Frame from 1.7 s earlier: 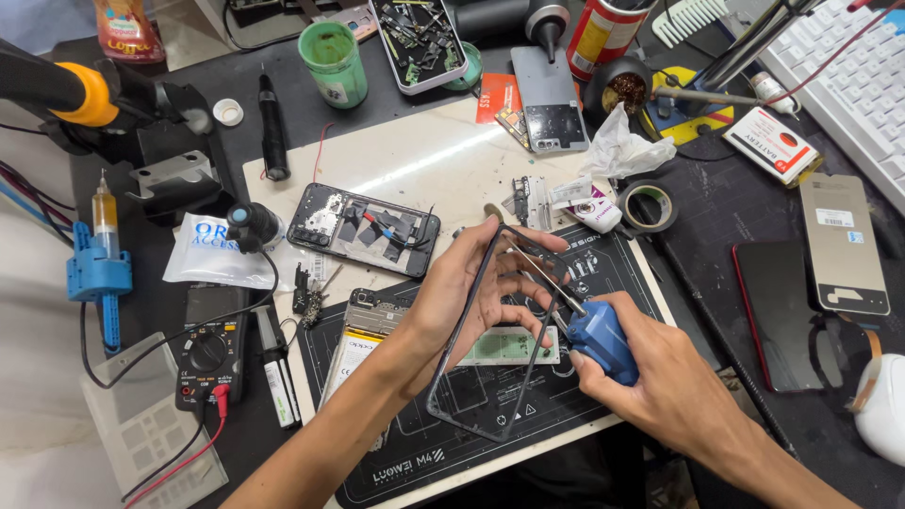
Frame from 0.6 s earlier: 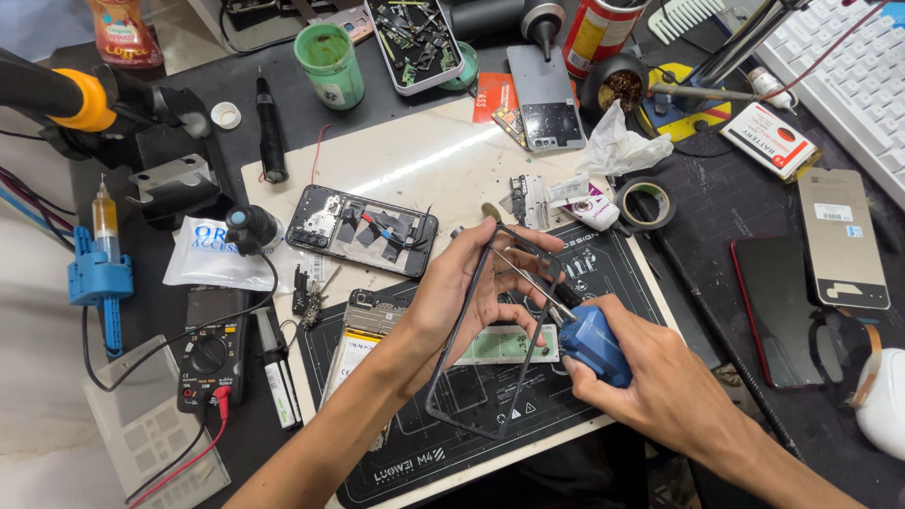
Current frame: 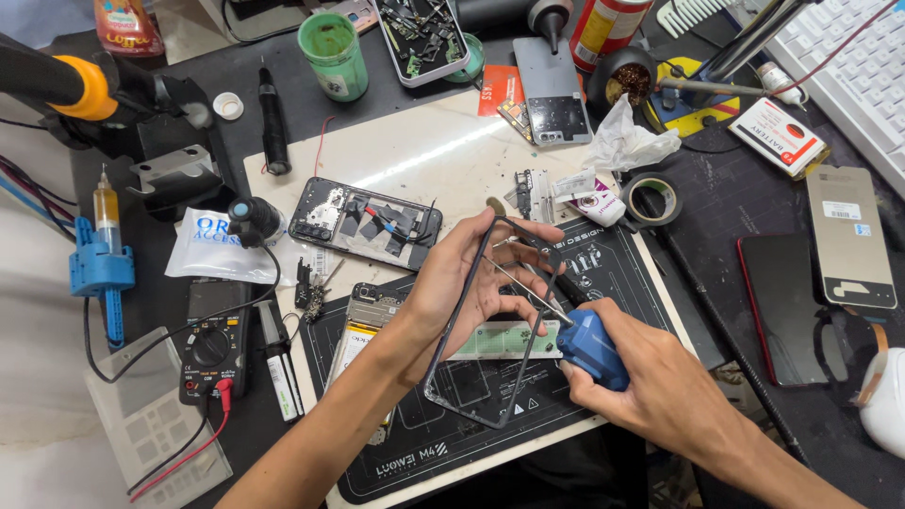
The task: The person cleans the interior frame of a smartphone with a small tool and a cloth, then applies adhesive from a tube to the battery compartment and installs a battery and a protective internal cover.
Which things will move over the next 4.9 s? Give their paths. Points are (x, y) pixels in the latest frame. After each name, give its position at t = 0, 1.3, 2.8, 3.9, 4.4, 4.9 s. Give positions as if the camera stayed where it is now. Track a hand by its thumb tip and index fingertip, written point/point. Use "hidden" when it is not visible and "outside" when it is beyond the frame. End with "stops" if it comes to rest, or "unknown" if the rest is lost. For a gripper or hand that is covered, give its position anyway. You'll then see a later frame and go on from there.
black phone bezel frame: (493, 322) (490, 318) (482, 302) (479, 298) (468, 287) (447, 273)
blue electric glue remover tool: (593, 348) (587, 359) (568, 398) (563, 412) (565, 413) (575, 405)
left hand: (489, 206)/(559, 241) (487, 204)/(557, 239) (471, 194)/(543, 224) (471, 190)/(538, 220) (456, 179)/(526, 209) (426, 163)/(502, 189)
right hand: (569, 375)/(580, 311) (566, 385)/(571, 326) (555, 432)/(548, 355) (553, 444)/(541, 371) (555, 445)/(543, 370) (561, 433)/(551, 363)

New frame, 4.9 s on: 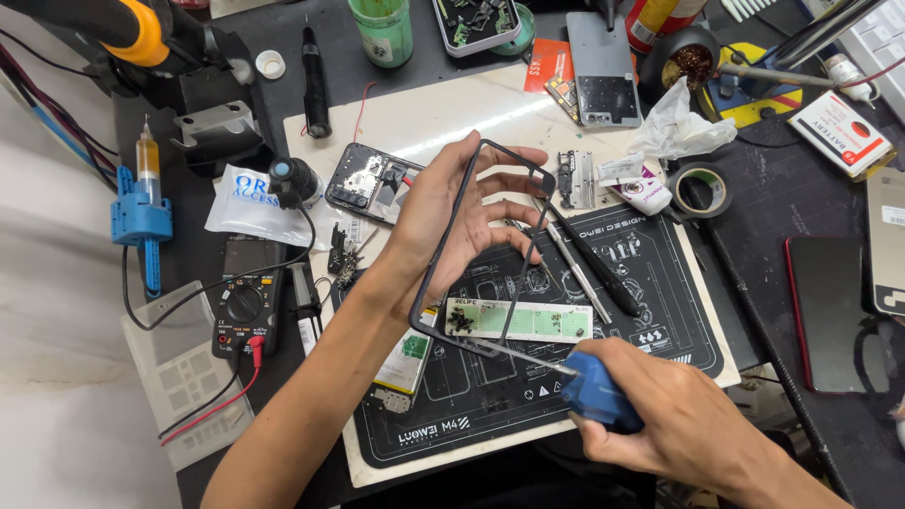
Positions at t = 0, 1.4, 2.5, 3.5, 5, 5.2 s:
black phone bezel frame: (482, 247) (522, 201) (427, 160) (428, 163) (438, 167) (440, 163)
blue electric glue remover tool: (601, 392) (651, 363) (605, 368) (607, 366) (640, 341) (641, 340)
left hand: (472, 131)/(547, 165) (510, 169)/(588, 179) (433, 169)/(496, 120) (435, 165)/(492, 121) (427, 150)/(500, 121) (431, 149)/(505, 119)
right hand: (584, 418)/(579, 348) (634, 374)/(597, 308) (568, 391)/(585, 325) (575, 390)/(582, 326) (610, 363)/(613, 307) (611, 359)/(616, 304)

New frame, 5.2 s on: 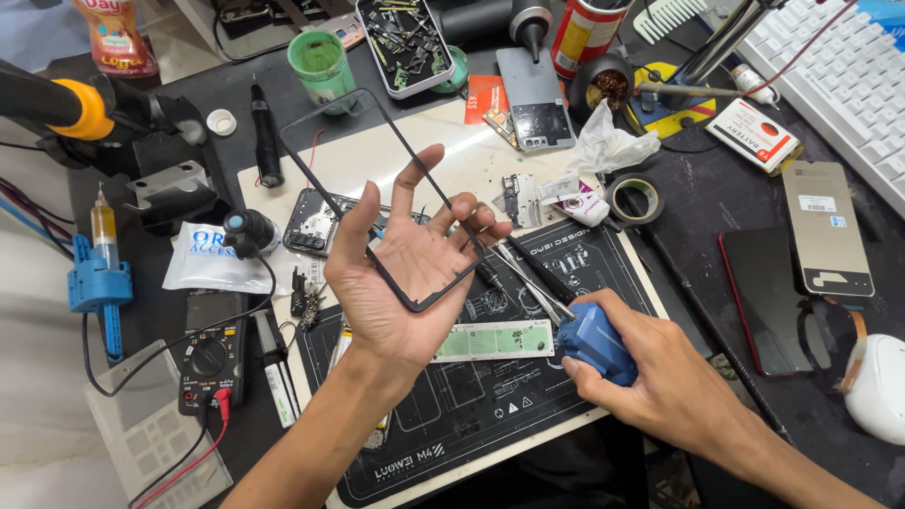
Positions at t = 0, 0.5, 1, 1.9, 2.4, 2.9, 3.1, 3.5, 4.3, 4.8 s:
black phone bezel frame: (380, 201) (382, 199) (382, 200) (380, 202) (384, 201) (392, 201) (394, 202) (436, 221) (566, 287) (522, 239)
blue electric glue remover tool: (595, 344) (588, 353) (579, 367) (582, 367) (579, 373) (631, 275) (621, 273) (639, 319) (709, 316) (654, 304)
left hand: (367, 190)/(440, 154) (372, 195)/(447, 153) (372, 196)/(447, 156) (370, 198)/(443, 156) (375, 199)/(446, 156) (382, 196)/(455, 155) (383, 197)/(458, 155) (475, 216)/(490, 180) (444, 214)/(590, 214) (494, 206)/(574, 238)
right hand: (570, 366)/(570, 313) (563, 378)/(563, 324) (547, 391)/(551, 340) (553, 393)/(557, 348) (554, 401)/(556, 355) (597, 284)/(639, 231) (588, 283)/(622, 237) (633, 285)/(596, 254) (720, 329)/(646, 268) (622, 345)/(601, 270)

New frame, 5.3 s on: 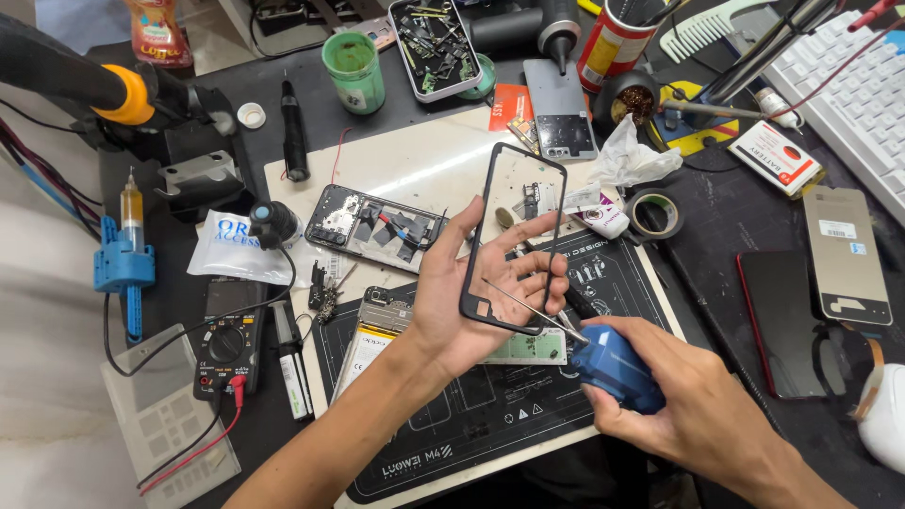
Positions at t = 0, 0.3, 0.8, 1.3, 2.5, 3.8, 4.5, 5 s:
black phone bezel frame: (513, 238) (518, 239) (520, 236) (515, 231) (512, 225) (502, 223) (508, 218) (522, 276)
blue electric glue remover tool: (617, 368) (613, 372) (617, 379) (632, 385) (631, 387) (649, 293) (658, 304) (690, 384)
left hand: (473, 201)/(562, 219) (479, 201)/(566, 221) (483, 201)/(565, 220) (477, 202)/(560, 210) (472, 196)/(556, 204) (446, 187)/(543, 188) (452, 181)/(557, 190) (491, 258)/(537, 232)
right hand: (590, 396)/(592, 318) (584, 404)/(590, 323) (589, 411)/(588, 332) (588, 408)/(589, 334) (583, 405)/(581, 332) (605, 302)/(629, 252) (600, 296)/(630, 233) (596, 321)/(599, 269)

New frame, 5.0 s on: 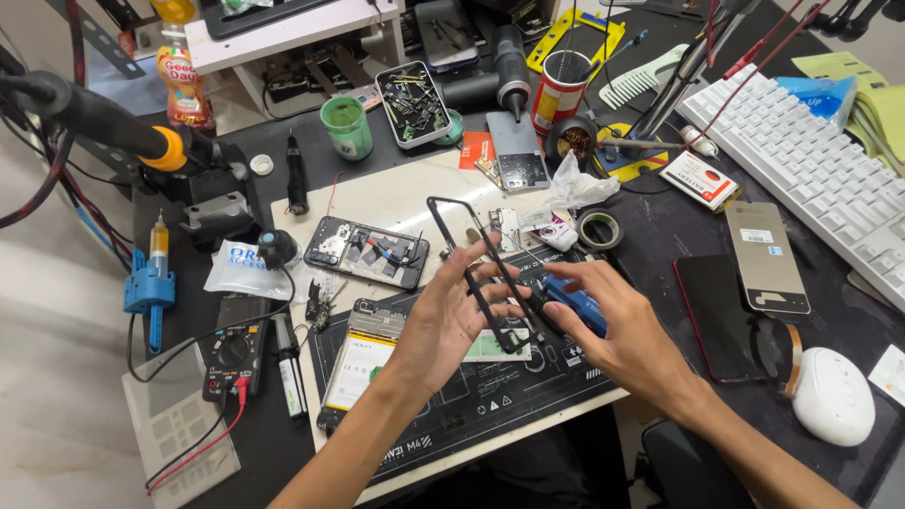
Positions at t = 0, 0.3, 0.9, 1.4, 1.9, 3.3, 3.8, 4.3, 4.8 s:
black phone bezel frame: (485, 273) (498, 291) (491, 312) (484, 309) (494, 324) (502, 303) (518, 277) (565, 262) (578, 249)
blue electric glue remover tool: (577, 303) (597, 291) stops
phone body with white and yellow battery: (359, 368) (359, 368) (359, 368) (359, 368) (359, 368) (376, 359) (397, 330) (442, 287) (435, 287)
left hand: (455, 252)/(499, 240) (508, 298)/(495, 249) (498, 332)/(521, 300) (486, 322)/(520, 307) (520, 382)/(490, 289) (379, 357)/(351, 337) (384, 337)/(383, 312) (431, 278)/(439, 247) (398, 271)/(452, 253)
right hand: (549, 309)/(551, 268) (536, 357)/(520, 288) (616, 325)/(533, 300) (569, 293)/(545, 308) (514, 411)/(508, 302) (517, 394)/(520, 291) (563, 326)/(533, 282) (623, 291)/(527, 298) (648, 277)/(537, 290)

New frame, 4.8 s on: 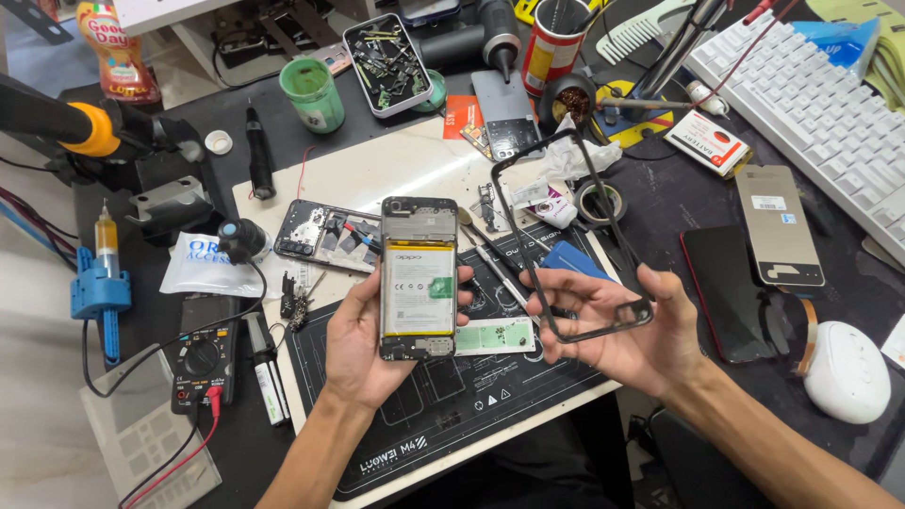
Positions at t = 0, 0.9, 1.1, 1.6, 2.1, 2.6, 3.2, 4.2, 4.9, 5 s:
black phone bezel frame: (573, 236) (528, 289) (497, 300) (474, 309) (475, 313) (461, 321) (468, 305) (513, 335) (472, 336) (475, 344)
phone body with white and yellow battery: (419, 279) (453, 303) (463, 307) (469, 304) (473, 309) (457, 319) (466, 305) (511, 342) (473, 352) (473, 349)
left hand: (375, 269)/(435, 245) (439, 325)/(430, 259) (467, 339)/(439, 260) (477, 351)/(447, 266) (477, 354)/(440, 262) (439, 327)/(407, 246) (446, 343)/(417, 260) (466, 343)/(475, 318) (450, 359)/(458, 335) (459, 376)/(460, 342)
right hand: (652, 267)/(529, 281) (540, 365)/(515, 298) (514, 376)/(518, 284) (497, 393)/(483, 323) (496, 403)/(481, 330) (501, 398)/(477, 370) (543, 353)/(517, 332) (539, 350)/(525, 314) (518, 362)/(520, 352) (518, 364)/(508, 344)

